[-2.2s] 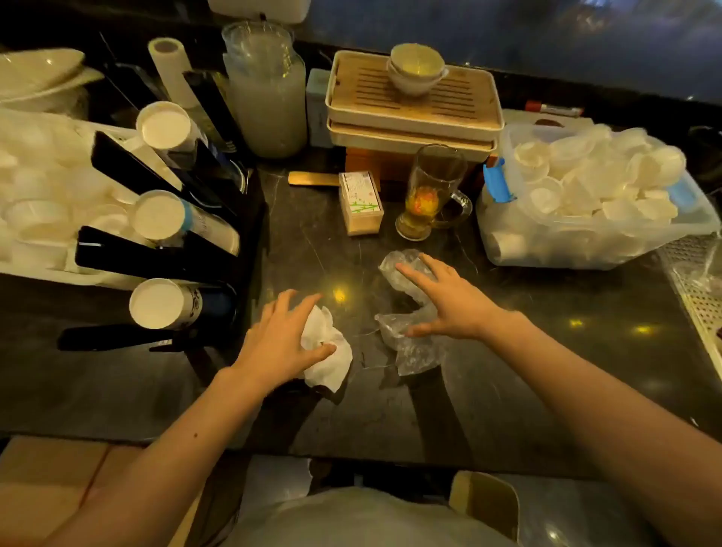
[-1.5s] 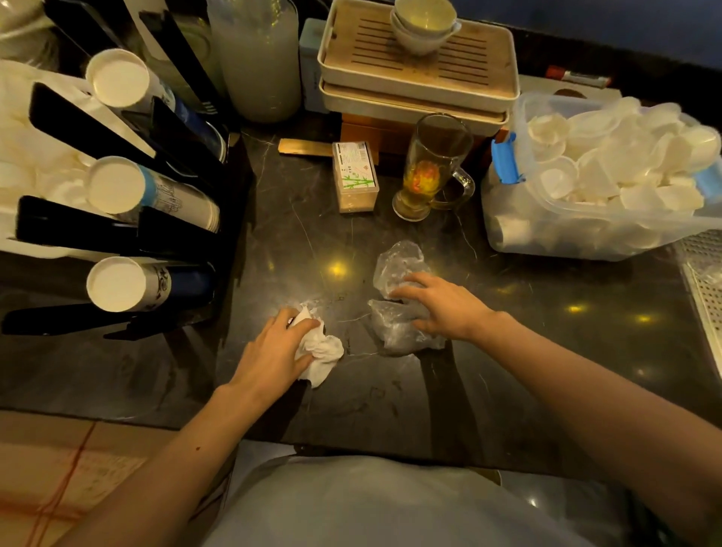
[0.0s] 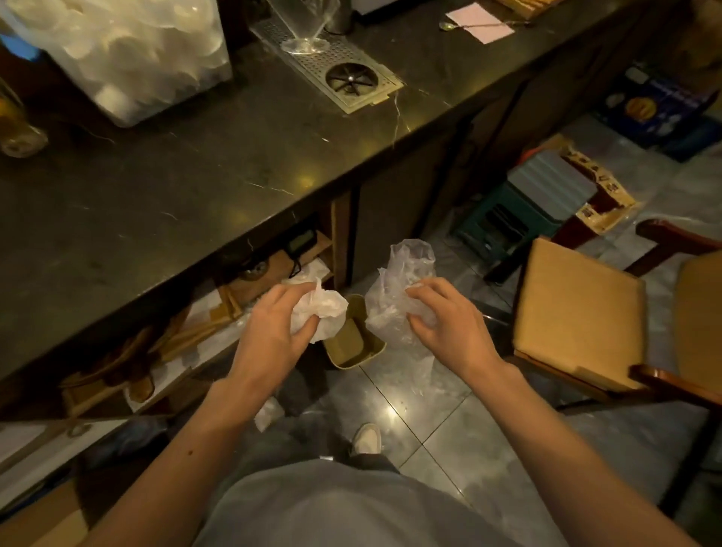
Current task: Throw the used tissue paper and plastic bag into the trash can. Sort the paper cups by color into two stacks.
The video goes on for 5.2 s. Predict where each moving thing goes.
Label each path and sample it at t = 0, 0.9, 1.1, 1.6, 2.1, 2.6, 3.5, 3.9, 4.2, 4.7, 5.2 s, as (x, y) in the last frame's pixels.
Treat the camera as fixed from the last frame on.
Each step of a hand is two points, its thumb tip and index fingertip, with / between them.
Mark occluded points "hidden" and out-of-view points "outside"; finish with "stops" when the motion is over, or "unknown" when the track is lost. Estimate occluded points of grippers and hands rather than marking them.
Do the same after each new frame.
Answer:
crumpled white tissue: (320, 312) (334, 334) (348, 328) (347, 331) (345, 331) (336, 323) hidden hidden hidden hidden hidden
clear plastic bag: (397, 293) (400, 336) (396, 331) (377, 335) (365, 332) (355, 330) (355, 331) (355, 331) (355, 331) (355, 331) hidden
left hand: (318, 316)/(313, 283) (332, 338)/(327, 318) (346, 333)/(336, 319) (344, 335)/(333, 329) (343, 332)/(333, 325) (335, 327)/(325, 320) (350, 319)/(346, 314) (392, 289)/(387, 282) (437, 252)/(432, 236) (606, 213)/(612, 180) outside
right hand: (409, 317)/(405, 293) (408, 348)/(405, 329) (404, 337)/(400, 322) (385, 343)/(381, 332) (370, 341)/(368, 328) (361, 336)/(363, 324) (370, 325)/(372, 313) (412, 288)/(414, 274) (468, 246)/(476, 226) (657, 226)/(692, 195) outside

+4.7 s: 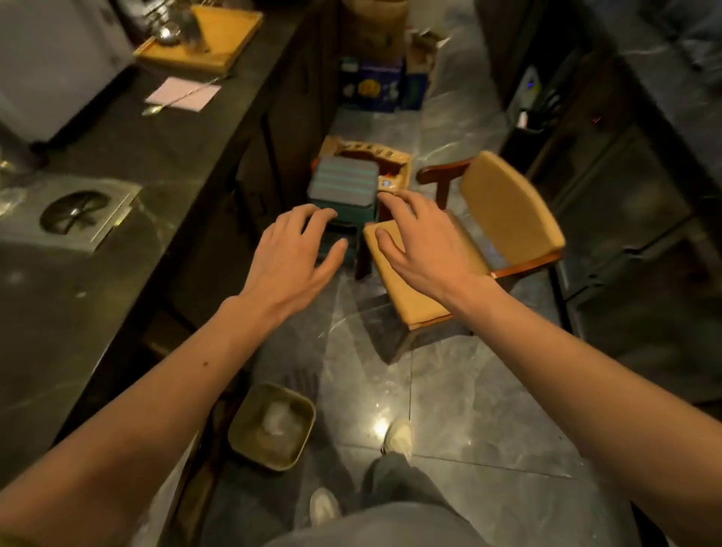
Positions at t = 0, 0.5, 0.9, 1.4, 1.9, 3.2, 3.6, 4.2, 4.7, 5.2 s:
left hand: (348, 238)/(337, 208) (697, 136)/(685, 100) outside outside outside outside outside outside outside outside
right hand: (387, 225)/(392, 189) outside outside outside outside outside outside outside outside outside

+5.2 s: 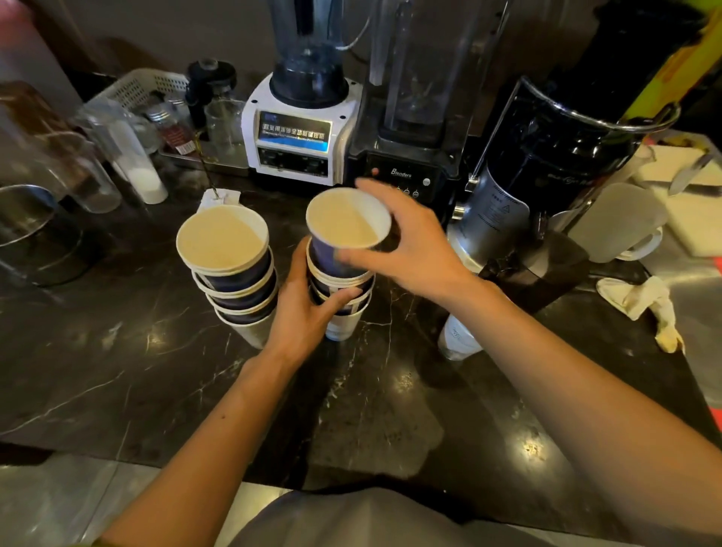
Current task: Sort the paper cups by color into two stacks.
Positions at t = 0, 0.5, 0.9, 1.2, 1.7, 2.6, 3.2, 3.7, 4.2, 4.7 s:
blue paper cup: (344, 233) (420, 259) (403, 292) stops
white paper cup: hidden (342, 257) (342, 257) (336, 255) (384, 195) (471, 318) (476, 323) (476, 323) hidden hidden
white paper cup: hidden hidden hidden hidden (338, 258) (338, 258) (343, 249) (524, 259) (465, 320) (465, 320)
blue paper cup: (339, 282) (339, 282) (339, 282) (339, 282) (339, 282) (339, 282) (339, 282) (339, 282) (339, 282) (379, 202)
left hand: (357, 285)/(319, 229) (355, 291)/(315, 235) (360, 294)/(316, 242) (360, 292)/(318, 244) (354, 291)/(315, 240) (356, 295)/(317, 245) (354, 293)/(320, 243) (352, 298)/(317, 248) (358, 307)/(322, 250) (352, 310)/(317, 253)
right hand: (342, 243)/(367, 172) (411, 265)/(446, 211) (397, 277)/(415, 214) (361, 280)/(352, 272) (440, 191)/(432, 189) (471, 330)/(467, 320) (372, 253)/(366, 254) (577, 262)/(564, 262) (441, 299)/(437, 277) (420, 197)/(415, 191)

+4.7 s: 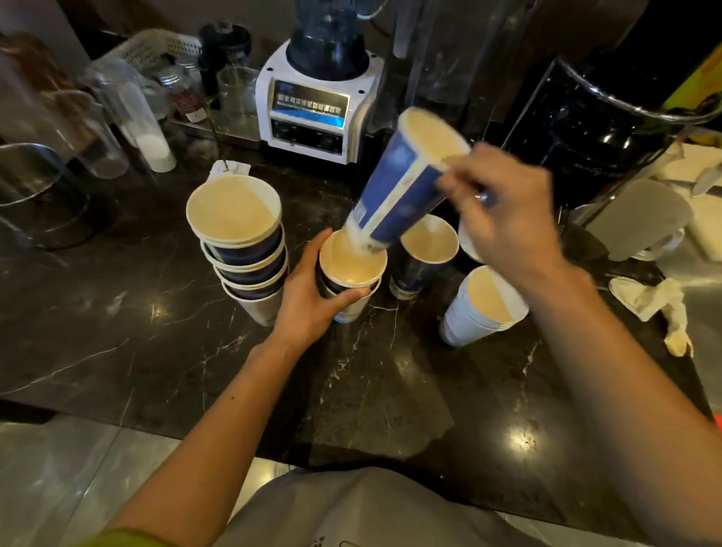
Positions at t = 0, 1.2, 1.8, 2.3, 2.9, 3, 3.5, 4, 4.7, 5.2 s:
blue paper cup: (400, 180) (433, 243) (433, 243) (433, 243) (433, 243) (433, 243) (433, 243) hidden hidden hidden
white paper cup: (352, 261) (352, 259) (529, 201) (484, 302) (502, 311) (502, 311) (502, 311) (502, 311) (502, 311) hidden
blue paper cup: (344, 286) (344, 286) (344, 286) (344, 286) (366, 251) (400, 204) (442, 223) (435, 237) stops
white paper cup: (351, 309) (351, 309) (351, 309) (351, 309) (351, 309) (351, 309) (351, 309) (390, 282) (561, 245) (480, 296)
left hand: (362, 292)/(330, 232) (366, 296)/(334, 237) (364, 295)/(330, 237) (369, 301)/(329, 238) (367, 315)/(334, 256) (369, 314)/(339, 255) (371, 313)/(340, 255) (400, 298)/(359, 228) (370, 250)/(331, 148) (277, 260)/(210, 174)
right hand: (444, 177)/(438, 171) (367, 282)/(361, 287) (589, 204)/(582, 197) (491, 318)/(485, 307) (397, 248)/(391, 243) (444, 191)/(441, 184) (451, 245)/(446, 241) (403, 307)/(390, 286) (593, 261)/(580, 254) (495, 320)/(486, 310)

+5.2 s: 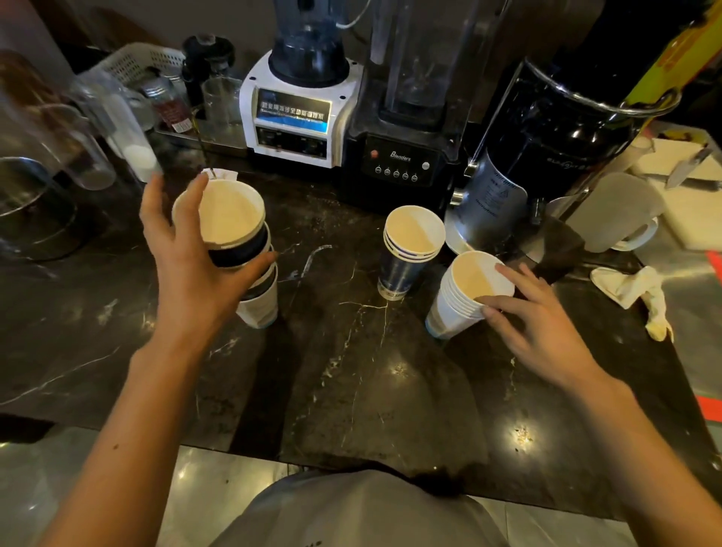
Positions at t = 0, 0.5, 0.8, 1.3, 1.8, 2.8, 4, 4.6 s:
white paper cup: (468, 292) (486, 292) (486, 292) (486, 292) (486, 292) hidden hidden hidden
white paper cup: (223, 213) (249, 210) (314, 226) (357, 253) (439, 215) (495, 286) stops
blue paper cup: (237, 254) (254, 247) (304, 263) (353, 295) (371, 283) (381, 277) (456, 199) (424, 237)
blue paper cup: hidden (254, 272) (295, 284) (355, 315) (372, 318) stops
white paper cup: (258, 310) (267, 312) (305, 326) (365, 348) stops
left hand: (271, 262)/(206, 179) (291, 270)/(239, 208) (335, 282)/(298, 212) (387, 313)/(346, 243) (394, 312)/(363, 248) (397, 320)/(365, 250) (391, 326)/(358, 254) (393, 326)/(365, 262)
right hand: (484, 316)/(476, 307) (393, 280)/(387, 245) (330, 261)/(317, 239) (368, 288)/(360, 285) (503, 205)/(488, 211) (412, 300)/(398, 261) (485, 201)/(478, 194) (386, 330)/(372, 315)

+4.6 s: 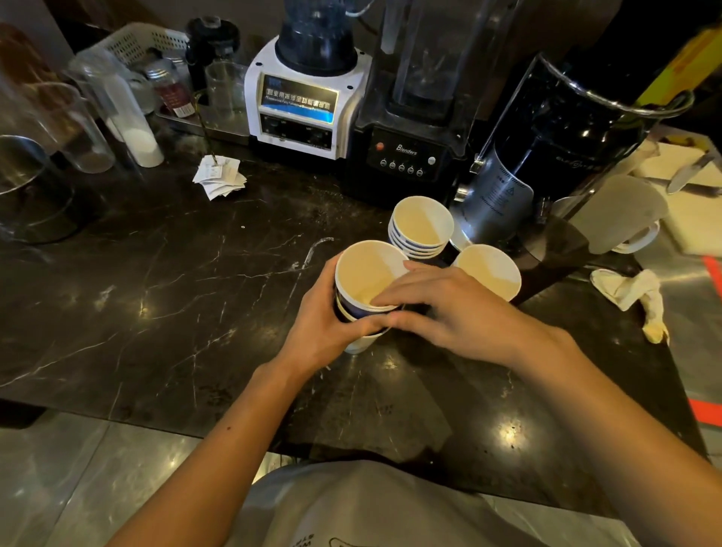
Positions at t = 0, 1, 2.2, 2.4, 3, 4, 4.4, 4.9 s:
white paper cup: (371, 275) (497, 262) (490, 273) (490, 273) (490, 273) hidden hidden hidden
blue paper cup: (360, 311) (360, 311) (424, 221) (428, 218) (428, 218) (428, 218) (428, 218) hidden
white paper cup: hidden hidden (370, 293) (366, 294) (446, 226) (492, 276) stops
blue paper cup: hidden hidden hidden hidden (376, 305) (379, 307) (472, 148) (424, 230)
white paper cup: (359, 344) (359, 344) (359, 344) (359, 344) (359, 344) (359, 344) (359, 344) (376, 316)
left hand: (390, 315)/(362, 250) (389, 322)/(363, 253) (388, 331)/(361, 259) (383, 336)/(361, 269) (391, 339)/(372, 274) (391, 353)/(369, 284) (387, 350)/(365, 282) (388, 350)/(366, 278)
right hand: (383, 319)/(369, 304) (515, 286)/(504, 277) (428, 250)/(415, 231) (385, 314)/(370, 293) (520, 218)/(504, 210) (396, 344)/(385, 329) (540, 152)/(532, 141) (436, 254)/(424, 238)

